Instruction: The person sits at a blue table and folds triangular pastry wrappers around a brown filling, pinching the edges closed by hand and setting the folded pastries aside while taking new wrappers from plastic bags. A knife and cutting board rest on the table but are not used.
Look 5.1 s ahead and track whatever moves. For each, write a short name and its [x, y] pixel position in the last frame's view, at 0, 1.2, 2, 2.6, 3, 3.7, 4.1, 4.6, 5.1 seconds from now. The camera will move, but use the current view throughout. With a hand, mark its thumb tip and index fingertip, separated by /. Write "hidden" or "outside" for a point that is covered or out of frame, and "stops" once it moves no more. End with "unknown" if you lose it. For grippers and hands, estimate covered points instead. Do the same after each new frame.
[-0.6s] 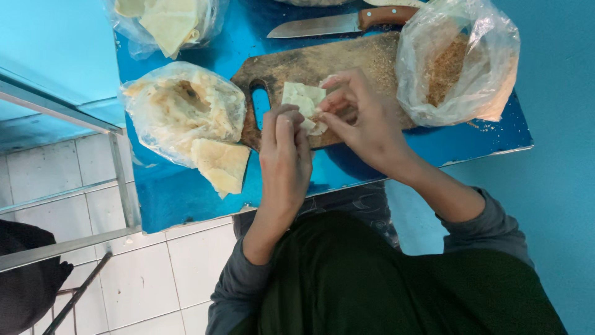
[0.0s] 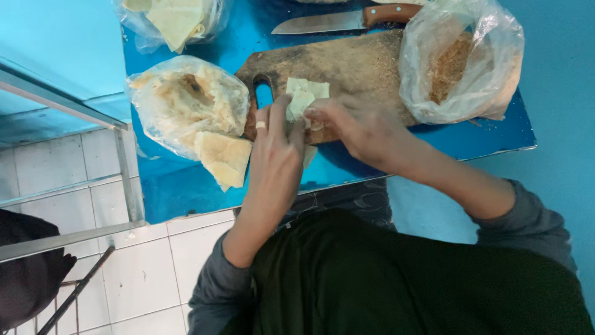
small pale pastry wrapper piece: [301, 105] [302, 93] [298, 91] [295, 87] [296, 88] [295, 90] [297, 86] [312, 54] [315, 145]
left hand: [298, 140]/[296, 125] [293, 112]/[294, 107] [296, 109]/[292, 103] [295, 111]/[293, 102] [296, 108]/[294, 102] [290, 115]/[276, 79] [290, 115]/[277, 87] [290, 115]/[277, 90] [305, 153]/[302, 141]
right hand: [326, 128]/[312, 110] [317, 118]/[310, 104] [313, 111]/[312, 85] [310, 104]/[314, 85] [310, 102]/[312, 82] [305, 96]/[289, 75] [300, 75]/[292, 57] [316, 58]/[310, 11] [327, 145]/[317, 119]

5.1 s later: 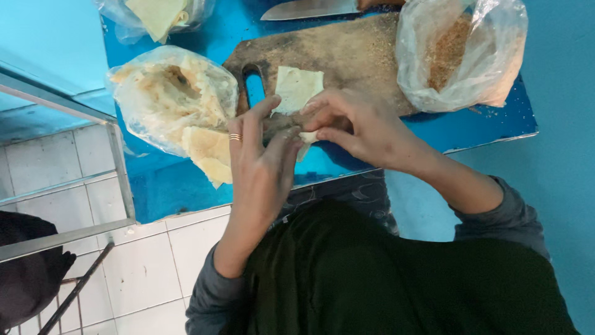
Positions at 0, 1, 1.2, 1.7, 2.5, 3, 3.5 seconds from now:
small pale pastry wrapper piece: [309, 137] [316, 119] [316, 119] [319, 118] [313, 115] [310, 112] [308, 119]
left hand: [298, 146]/[294, 133] [307, 136]/[300, 128] [309, 135]/[300, 125] [307, 127]/[303, 114] [303, 124]/[300, 114] [262, 117]/[257, 103] [286, 128]/[283, 117]
right hand: [321, 136]/[310, 109] [318, 106]/[319, 74] [331, 106]/[324, 90] [323, 124]/[321, 92] [321, 116]/[320, 102] [308, 90]/[309, 71] [318, 121]/[315, 108]

